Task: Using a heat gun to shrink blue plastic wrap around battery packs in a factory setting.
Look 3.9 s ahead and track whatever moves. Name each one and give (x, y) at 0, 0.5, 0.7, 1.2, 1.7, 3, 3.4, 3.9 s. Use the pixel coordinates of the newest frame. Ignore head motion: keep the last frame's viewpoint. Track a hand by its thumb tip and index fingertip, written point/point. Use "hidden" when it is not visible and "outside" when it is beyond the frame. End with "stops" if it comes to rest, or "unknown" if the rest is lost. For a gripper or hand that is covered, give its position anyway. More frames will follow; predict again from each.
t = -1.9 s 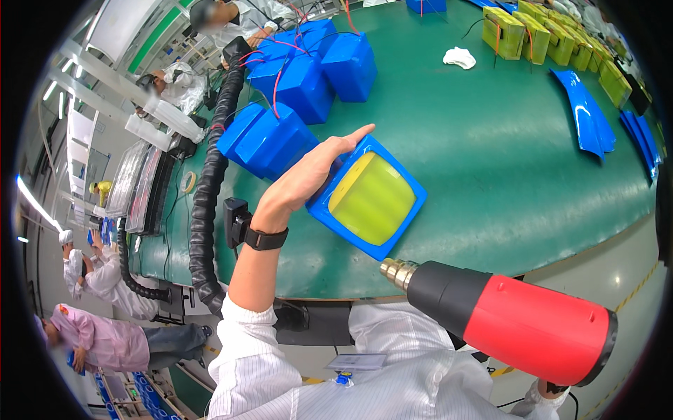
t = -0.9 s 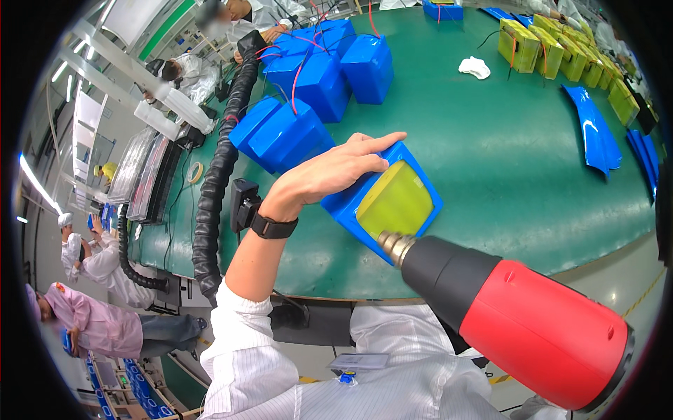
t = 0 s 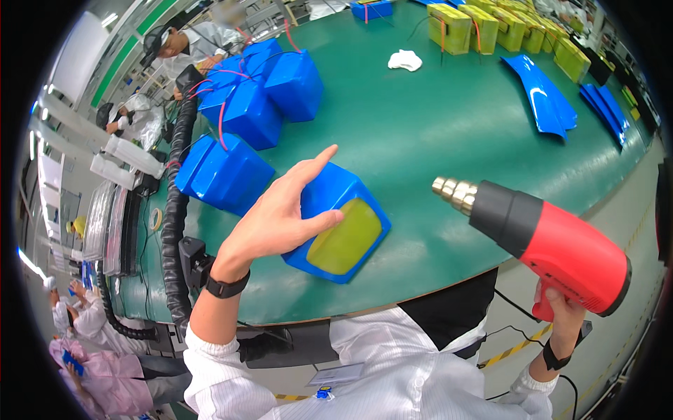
blue-wrapped battery pack: (336, 224) (350, 218) (329, 230) (311, 228) (299, 230) (305, 228) (315, 220) (314, 223)
red and black heat gun: (542, 239) (544, 236) (548, 232) (560, 229) (551, 231) (554, 221) (523, 238) (470, 250)
left hand: (337, 217)/(334, 150) (324, 248)/(363, 180) (284, 244)/(354, 232) (307, 276)/(310, 237) (283, 268)/(262, 196) (293, 267)/(307, 222) (319, 279)/(323, 266) (296, 305)/(292, 287)
right hand: (549, 285)/(553, 269) (547, 279)/(548, 270) (550, 280)/(551, 268) (564, 278)/(561, 263) (558, 279)/(555, 263) (559, 269)/(557, 256) (538, 283)/(539, 266) (509, 294)/(515, 272)

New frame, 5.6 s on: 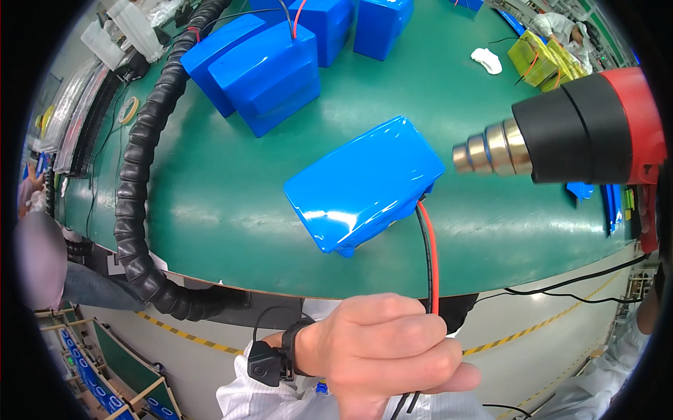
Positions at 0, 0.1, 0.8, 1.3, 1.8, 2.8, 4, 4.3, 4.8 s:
blue-wrapped battery pack: (364, 185) (366, 186) (362, 185) (360, 189) (367, 187) (404, 190) (389, 196) (404, 200) (415, 206)
red and black heat gun: hidden (599, 120) (614, 121) (616, 124) (615, 130) (536, 259) (508, 272) (502, 269) (491, 277)
left hand: (454, 376)/(455, 358) (473, 361)/(455, 358) (468, 350)/(445, 343) (454, 345)/(466, 347) (448, 335)/(482, 334) (285, 326)/(312, 305) (272, 370)/(300, 320) (336, 368)/(337, 291) (432, 198)/(420, 143)

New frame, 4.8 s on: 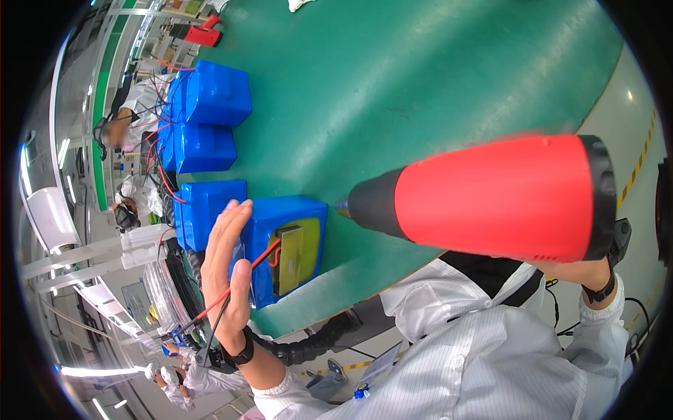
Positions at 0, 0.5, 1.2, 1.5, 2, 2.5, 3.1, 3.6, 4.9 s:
blue-wrapped battery pack: (281, 248) (281, 252) (265, 257) (260, 265) (262, 293) (270, 295) (271, 295) (272, 296) (272, 288)
red and black heat gun: (478, 199) (478, 204) (470, 225) (455, 238) (437, 254) (442, 259) (445, 250) (445, 251) (422, 283)
left hand: (246, 263)/(242, 214) (234, 254)/(242, 215) (208, 241)/(219, 219) (205, 249)/(217, 234) (204, 279)/(213, 266) (208, 289)/(220, 277) (210, 291)/(221, 281) stops
right hand: (514, 244)/(505, 199) (513, 265)/(513, 222) (509, 278)/(501, 235) (506, 283)/(491, 252) (513, 259)/(482, 265) (495, 291)/(479, 271) (493, 277)/(480, 254) (503, 284)/(489, 258) (465, 317)/(453, 291)

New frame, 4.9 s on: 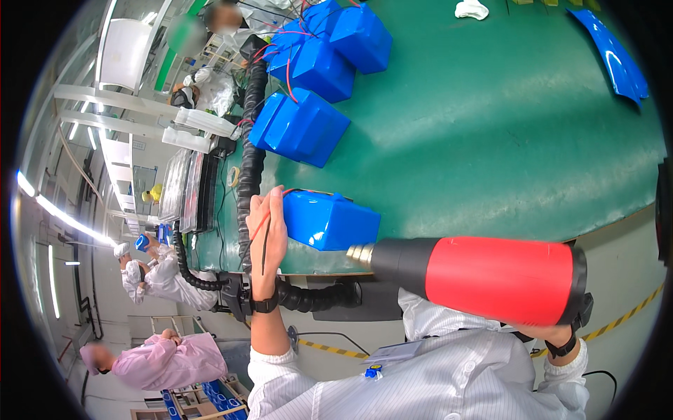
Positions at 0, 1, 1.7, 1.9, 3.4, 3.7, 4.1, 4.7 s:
red and black heat gun: (473, 276) (481, 280) (471, 280) (473, 280) (502, 227) (500, 232) (497, 227) (494, 239)
left hand: (273, 192)/(281, 190) (271, 195)/(277, 192) (271, 201)/(278, 200) (272, 209)/(277, 209) (309, 242)/(290, 236) (310, 242)/(290, 233) stops
right hand: (492, 322)/(494, 294) (510, 327)/(514, 299) (491, 326)/(493, 301) (495, 322)/(500, 302) (510, 276)/(509, 263) (505, 271)/(509, 263) (499, 272)/(503, 257) (498, 283)/(507, 258)

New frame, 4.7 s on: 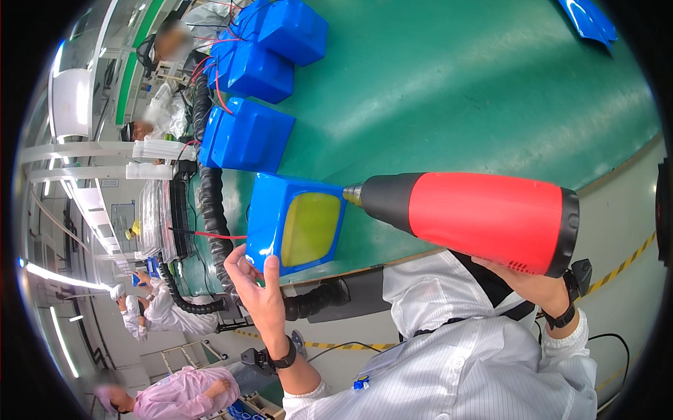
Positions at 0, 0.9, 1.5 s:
blue-wrapped battery pack: (296, 224) (292, 221) (283, 192)
red and black heat gun: (465, 216) (470, 224) (532, 171)
left hand: (270, 256)/(247, 248) (267, 261)/(232, 242) (300, 210)/(246, 161)
right hand: (478, 264)/(483, 235) (488, 272)/(496, 229) (540, 219)/(541, 205)

